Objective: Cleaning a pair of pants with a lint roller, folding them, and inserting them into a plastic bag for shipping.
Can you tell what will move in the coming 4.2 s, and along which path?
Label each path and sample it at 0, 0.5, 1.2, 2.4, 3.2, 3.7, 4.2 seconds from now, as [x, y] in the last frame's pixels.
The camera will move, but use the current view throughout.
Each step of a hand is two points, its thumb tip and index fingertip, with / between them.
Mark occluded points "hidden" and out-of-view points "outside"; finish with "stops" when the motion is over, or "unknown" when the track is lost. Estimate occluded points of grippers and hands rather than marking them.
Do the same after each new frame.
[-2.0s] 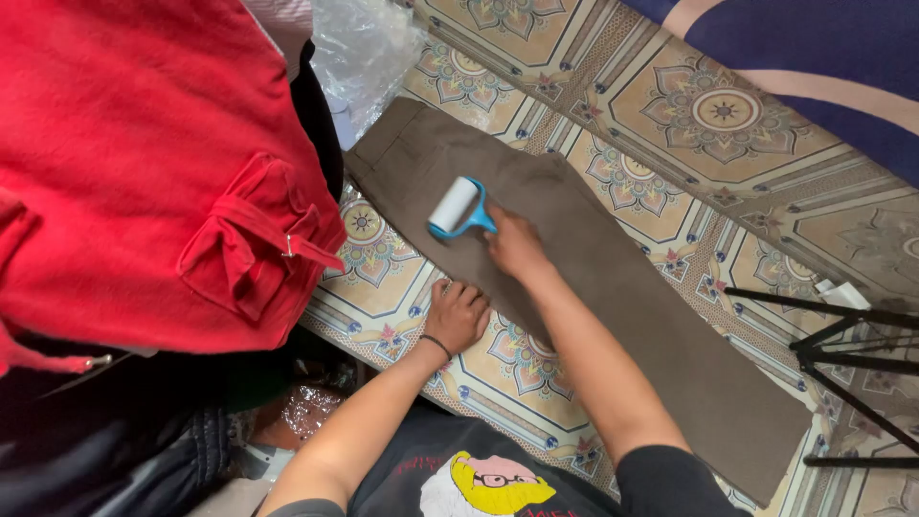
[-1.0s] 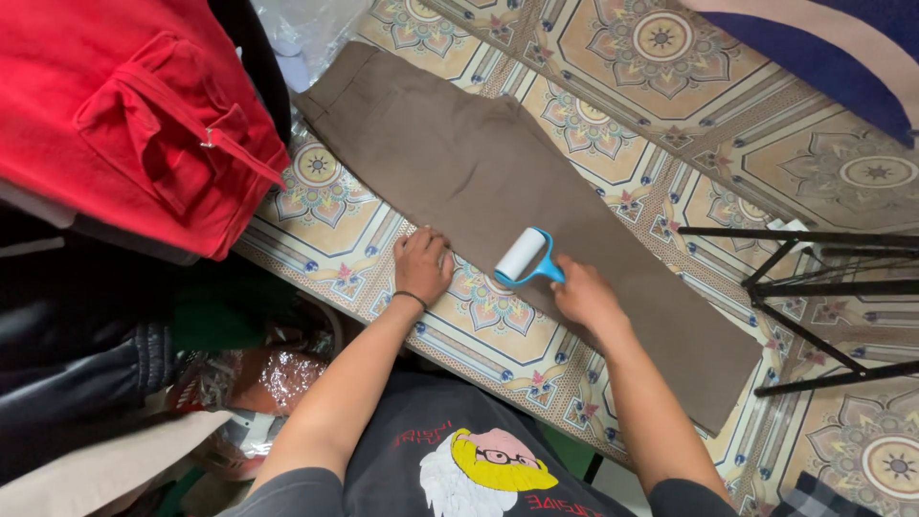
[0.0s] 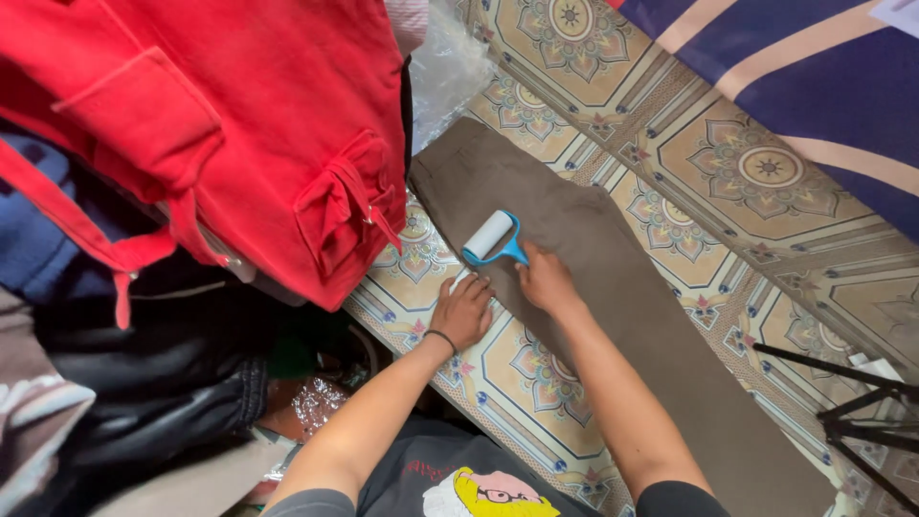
blue lint roller: [495, 240] [437, 176] [524, 216] [515, 171] [537, 176] [604, 239] [592, 193]
left hand: [491, 308]/[492, 293] [496, 313]/[491, 297] [481, 250]/[475, 243] [499, 257]/[494, 223] [515, 257]/[502, 217] stops
right hand: [520, 267]/[523, 251] [453, 203]/[458, 189] [550, 237]/[549, 218] [536, 197]/[534, 181] [553, 205]/[553, 185] [626, 267]/[625, 247] [601, 222]/[605, 203]

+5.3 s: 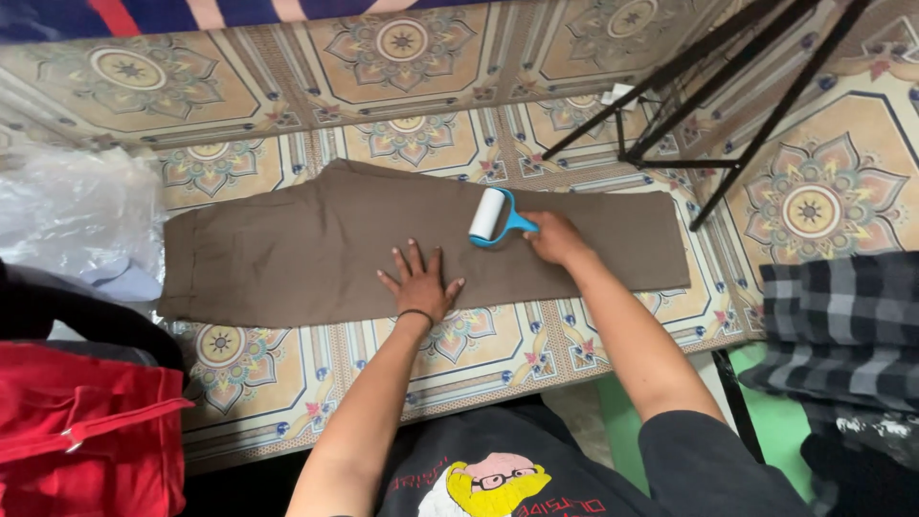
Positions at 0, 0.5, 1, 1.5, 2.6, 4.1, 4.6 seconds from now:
blue lint roller: [497, 218] [523, 244] [490, 257] [590, 241] [722, 305] [732, 306] [732, 306]
brown pants: [419, 237] [419, 237] [419, 237] [419, 237] [419, 237] [384, 244] [388, 242]
left hand: [459, 284]/[439, 250] [439, 270]/[422, 252] [431, 264]/[414, 256] [513, 283]/[510, 258] [599, 317]/[610, 291] [522, 226]/[516, 216] [531, 211]/[515, 174]
right hand: [526, 233]/[517, 216] [549, 248]/[534, 236] [514, 262]/[499, 245] [606, 269]/[603, 249] [676, 308]/[694, 318] [541, 262]/[545, 241] [549, 304]/[558, 233]

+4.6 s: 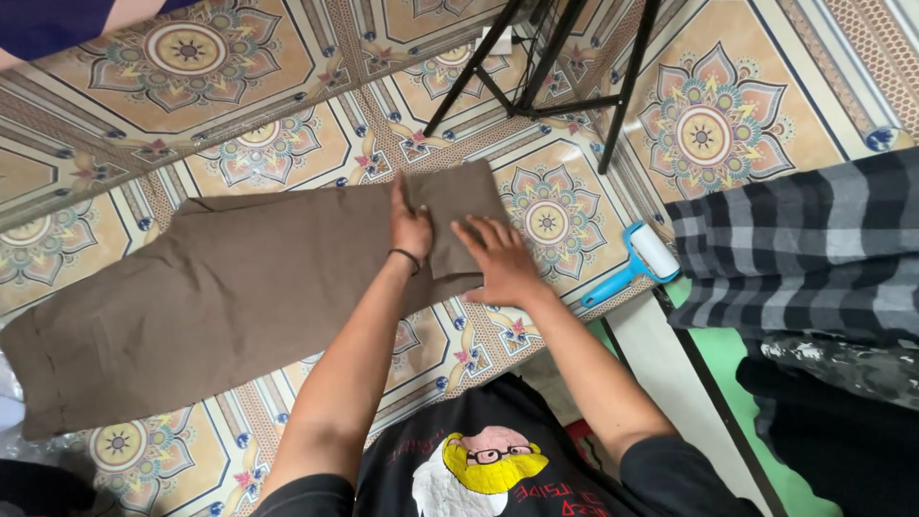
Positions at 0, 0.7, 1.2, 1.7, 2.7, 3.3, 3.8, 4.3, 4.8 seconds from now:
blue lint roller: [643, 260] [643, 260] [643, 260] [643, 260] [643, 260] [651, 264] [525, 259] [485, 186] [486, 213]
left hand: [425, 205]/[396, 168] [428, 234]/[416, 205] [439, 235]/[397, 218] [443, 274]/[428, 263] [470, 280]/[459, 235] [464, 272]/[465, 247] [450, 279]/[442, 269] [446, 274]/[440, 271] [444, 275]/[437, 271]
right hand: [466, 301]/[454, 225] [449, 247]/[456, 217] [458, 215]/[464, 190] [459, 218]/[463, 192] [510, 185]/[516, 179] [595, 283]/[643, 279] [541, 294]/[547, 274] [498, 214]/[509, 196] [494, 246]/[503, 225]

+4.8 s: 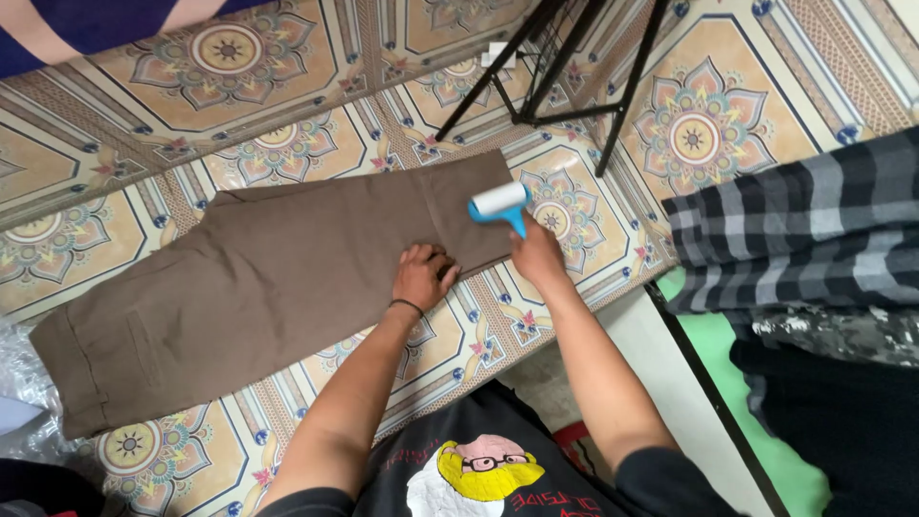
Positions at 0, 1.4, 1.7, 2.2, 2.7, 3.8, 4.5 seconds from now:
blue lint roller: [501, 205] [501, 264] [590, 225] [634, 229] stops
brown pants: [284, 276] [284, 276] [284, 276] [284, 276] [292, 269] [256, 285] [314, 270]
left hand: [457, 267]/[450, 264] [462, 262]/[455, 256] [516, 272]/[515, 255] [520, 256]/[509, 241] [474, 229]/[451, 217] [352, 267]/[342, 241] [407, 269]/[390, 226]
right hand: [510, 236]/[516, 217] [523, 291]/[522, 274] [595, 255]/[605, 244] [568, 246]/[600, 219] [498, 207]/[505, 190] [416, 246]/[427, 242] [441, 296]/[451, 259]

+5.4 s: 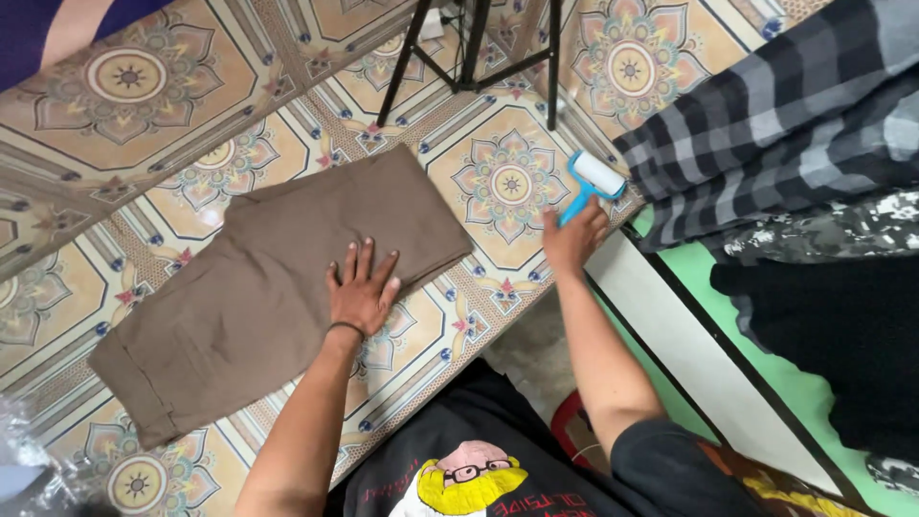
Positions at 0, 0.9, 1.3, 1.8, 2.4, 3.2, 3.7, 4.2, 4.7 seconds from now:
blue lint roller: [592, 182] [407, 187] [418, 211] [399, 249] [377, 240] [434, 258] [384, 182] [427, 219] [527, 171]
left hand: [399, 280]/[396, 256] [407, 283]/[366, 249] [405, 285]/[364, 249] [390, 298]/[342, 257] [387, 294]/[338, 261] [399, 290]/[391, 277] [393, 286]/[385, 279] [407, 278]/[390, 259] [468, 248]/[454, 234]
right hand: [547, 213]/[594, 196] [426, 217]/[431, 196] [434, 237]/[437, 218] [415, 271]/[419, 254] [391, 271]/[401, 246] [453, 286]/[460, 264] [404, 214]/[408, 195] [455, 254]/[454, 228] [531, 214]/[545, 186]

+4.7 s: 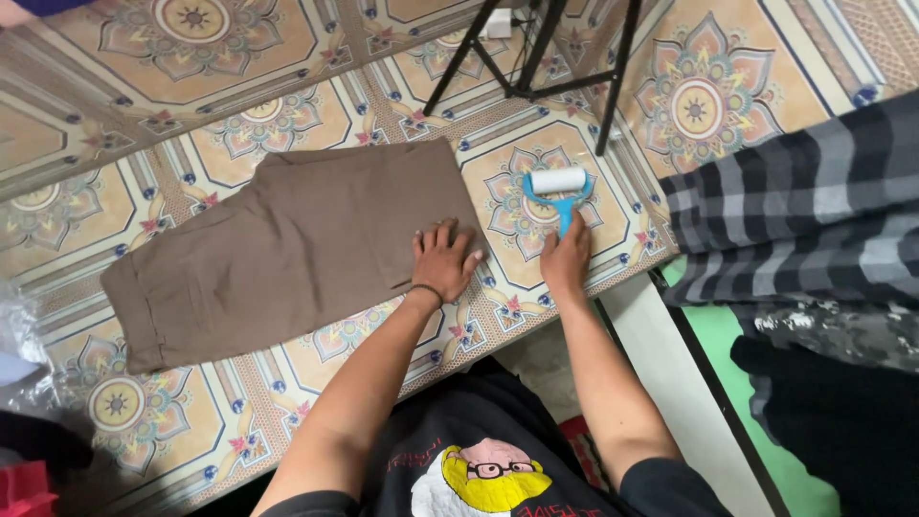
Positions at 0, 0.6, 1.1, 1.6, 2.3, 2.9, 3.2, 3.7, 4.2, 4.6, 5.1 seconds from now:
blue lint roller: [559, 190] [556, 196] [556, 196] [556, 196] [556, 196] [558, 191] [521, 190] [424, 173] [419, 163] [449, 230] [421, 208]
brown pants: [294, 247] [305, 244] [258, 261] [268, 262] [361, 235] stops
left hand: [480, 253]/[470, 236] [411, 233]/[388, 224] [288, 256]/[257, 244] [294, 275]/[296, 255] [404, 260]/[391, 226] [446, 265]/[425, 229] [446, 269]/[419, 231] [413, 270]/[398, 248] [395, 258]/[387, 246] [391, 260]/[379, 243] [406, 267]/[379, 242]
right hand: [553, 235]/[573, 208] [434, 205]/[443, 182] [333, 257]/[334, 231] [352, 241]/[366, 234] [410, 245]/[425, 210] [538, 242]/[582, 210] [528, 236]/[538, 201] [436, 209]/[447, 174] [433, 205]/[444, 168] [462, 254]/[466, 234] [430, 246]/[438, 225]

